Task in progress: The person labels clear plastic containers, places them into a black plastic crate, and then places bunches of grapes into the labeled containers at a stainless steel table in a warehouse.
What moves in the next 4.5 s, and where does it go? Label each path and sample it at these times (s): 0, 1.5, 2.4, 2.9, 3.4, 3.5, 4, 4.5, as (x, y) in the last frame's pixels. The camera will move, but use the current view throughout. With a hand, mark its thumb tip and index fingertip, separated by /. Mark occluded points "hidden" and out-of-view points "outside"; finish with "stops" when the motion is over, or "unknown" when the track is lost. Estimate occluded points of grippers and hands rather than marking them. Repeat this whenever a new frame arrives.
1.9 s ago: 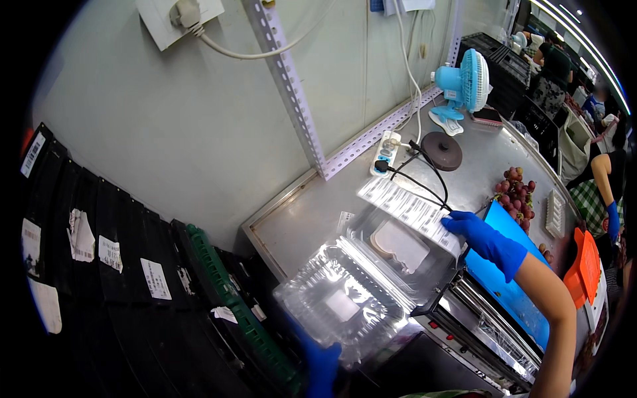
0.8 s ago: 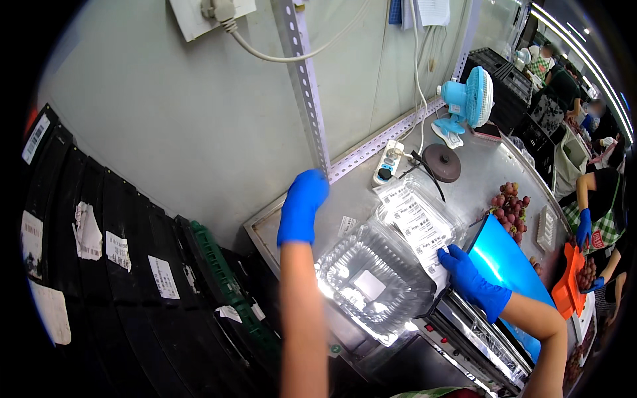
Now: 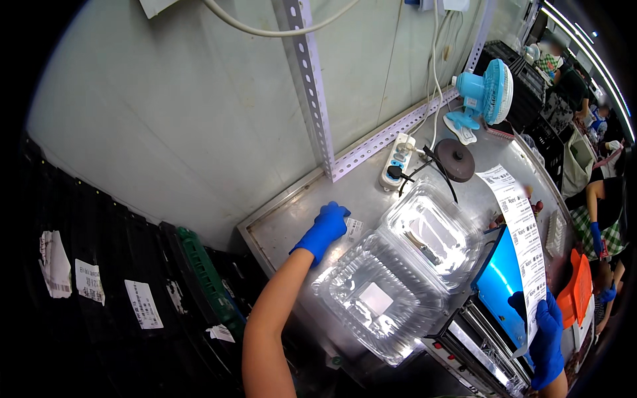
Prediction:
long strip of printed labels: (523, 244) (509, 259) (504, 263) (495, 275) (496, 283) (498, 284) (557, 307) hidden
single white label: (354, 228) (354, 228) (356, 229) (351, 221) (345, 210) (341, 160) (552, 265) (556, 386)
left hand: (340, 223)/(347, 214) (343, 219)/(347, 213) (342, 220)/(345, 216) (348, 223)/(349, 218) (342, 190)/(339, 193) (339, 150)/(338, 151) (525, 230)/(525, 227) (549, 359)/(553, 352)
right hand: (543, 302)/(531, 284) (531, 312)/(519, 308) (523, 315)/(514, 312) (517, 322)/(509, 318) (514, 329)/(506, 323) (515, 330)/(507, 325) (547, 359)/(545, 352) unknown

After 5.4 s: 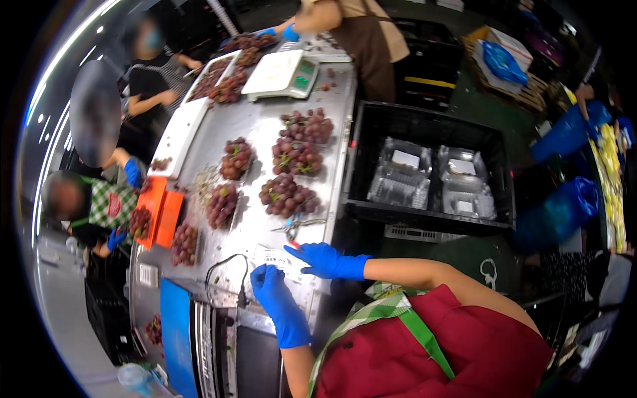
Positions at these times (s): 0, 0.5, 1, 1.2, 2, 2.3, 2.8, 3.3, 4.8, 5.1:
long strip of printed labels: (271, 259) (290, 262) stops
single white label: (278, 262) (358, 240) (350, 251) (358, 242) (368, 241) (374, 215) (416, 175) (412, 180) (437, 190) hidden
clear plastic clamshell container: (401, 174) (401, 174) (401, 174) (404, 174) (402, 172) (409, 116) (426, 146) (425, 155) (444, 167) (462, 141)
left hand: (272, 269)/(269, 267) (344, 239)/(341, 237) (338, 254)/(337, 251) (346, 246)/(343, 244) (356, 244)/(353, 243) (364, 215)/(361, 213) (402, 173)/(397, 169) (395, 179)/(391, 173) (437, 189)/(425, 157) (434, 204)/(400, 162)
right hand: (304, 270)/(290, 247) (425, 206)/(426, 197) (400, 216)/(401, 212) (396, 217)/(398, 215) (396, 196)/(399, 195) (432, 118)/(428, 132) (474, 142)/(459, 160) (472, 148)/(462, 174) (489, 179)/(473, 194) (511, 180)/(501, 186)

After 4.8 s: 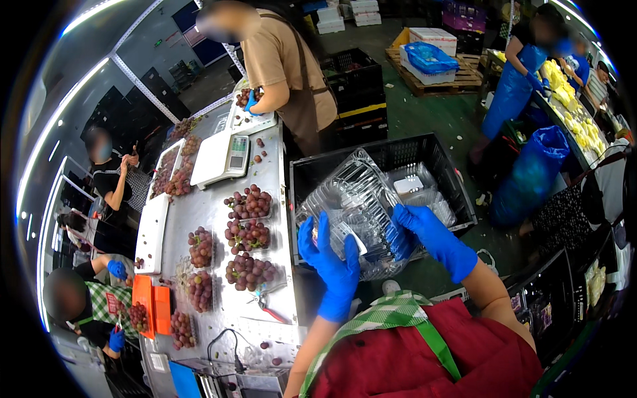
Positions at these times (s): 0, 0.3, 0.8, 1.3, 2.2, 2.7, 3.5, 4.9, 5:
long strip of printed labels: (265, 328) (265, 328) (265, 328) (287, 335) (299, 276) (344, 290) (352, 296) (314, 243) (311, 245)
clear plastic clamshell container: (356, 211) (377, 174) (415, 195) (410, 197) (417, 200) (417, 200) (417, 200) hidden hidden
clear plastic clamshell container: (350, 218) (350, 218) (350, 218) (350, 218) (350, 218) (350, 218) (356, 212) (354, 184) (357, 182)
left hand: (349, 238)/(321, 217) (355, 250)/(309, 225) (318, 321)/(296, 314) (307, 346)/(290, 352) (320, 303)/(305, 290) (330, 294)/(323, 281) (339, 297)/(342, 292) (323, 255)/(328, 253) (320, 258)/(326, 255)
right hand: (397, 210)/(391, 227) (432, 194)/(425, 203) (436, 222)/(439, 221) (404, 213)/(398, 204) (322, 292)/(316, 286) (351, 242)/(351, 237) (357, 241)/(359, 240) (406, 186)/(403, 195) (416, 185)/(411, 192)

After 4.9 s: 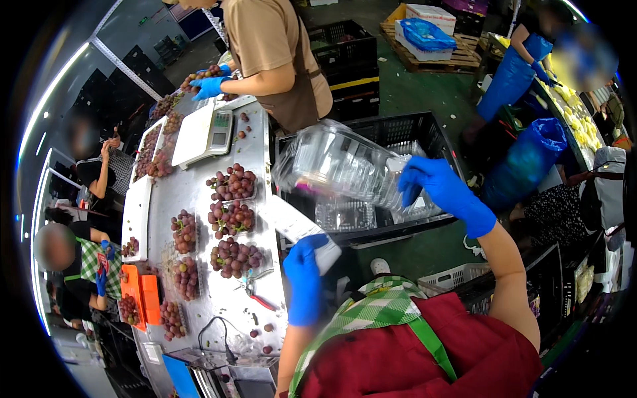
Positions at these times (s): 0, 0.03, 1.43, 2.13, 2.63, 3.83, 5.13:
long strip of printed labels: (302, 232) (299, 234) (330, 289) (330, 263) (335, 259) (297, 249) (331, 304)
clear plastic clamshell container: (348, 169) (352, 166) (408, 188) (408, 188) hidden hidden hidden
clear plastic clamshell container: (345, 207) (345, 207) (342, 192) (323, 202) (332, 227) (409, 182) (415, 185)
left hand: (312, 245)/(317, 242) (309, 249)/(316, 244) (319, 296)/(319, 284) (318, 254)/(320, 247) (323, 250)/(327, 248) (321, 285)/(291, 259) (315, 305)/(318, 300)
right hand: (408, 174)/(403, 182) (418, 172)/(412, 179) (343, 219)/(346, 216) (329, 158)/(331, 170) (336, 185)/(340, 197) (417, 200)/(416, 202) (366, 230)/(364, 224)

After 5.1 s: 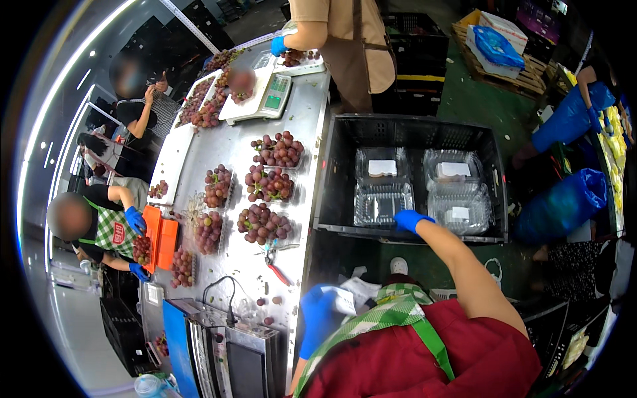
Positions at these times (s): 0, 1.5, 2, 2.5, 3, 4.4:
long strip of printed labels: (348, 297) (355, 292) (356, 263) (363, 242) (364, 243) (349, 252)
clear plastic clamshell container: (383, 187) (388, 181) (388, 139) (375, 222) (378, 220) (456, 197)
left hand: (332, 294)/(336, 290) (342, 285)/(346, 280) (348, 257)/(351, 255) (354, 237)/(353, 232) (357, 234)/(356, 230) (347, 270)/(338, 248)
right hand: (399, 228)/(398, 223) (387, 205)/(386, 206) (416, 135)/(413, 139) (417, 164)/(415, 182) (417, 178)/(414, 197) (356, 245)/(350, 233)

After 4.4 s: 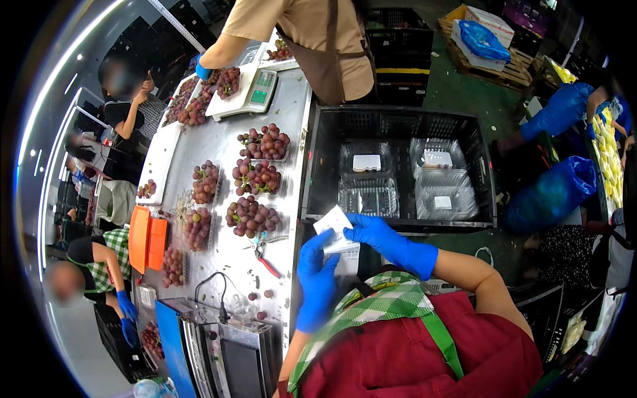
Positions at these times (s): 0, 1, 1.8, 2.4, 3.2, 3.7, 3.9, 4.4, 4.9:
long strip of printed labels: (338, 239) (342, 275) (352, 240) (365, 220) (351, 235) (350, 244) (363, 285) (351, 293) (352, 289)
clear plastic clamshell container: (367, 180) (367, 176) (367, 145) (375, 181) (425, 143) (442, 181) stops
left hand: (337, 257)/(327, 234) (333, 266)/(338, 258) (344, 230)/(347, 229) (359, 207)/(359, 204) (337, 228)/(352, 228) (349, 254)/(349, 231) (362, 287)/(367, 275) (337, 294)/(340, 291) (341, 284)/(344, 281)
right hand: (345, 230)/(339, 220) (376, 205)/(378, 202) (391, 144)/(392, 145) (400, 141)/(403, 157) (470, 157)/(469, 153) (459, 214)/(458, 211) (414, 197)/(414, 191) (372, 221)/(372, 219) (380, 219)/(381, 217)

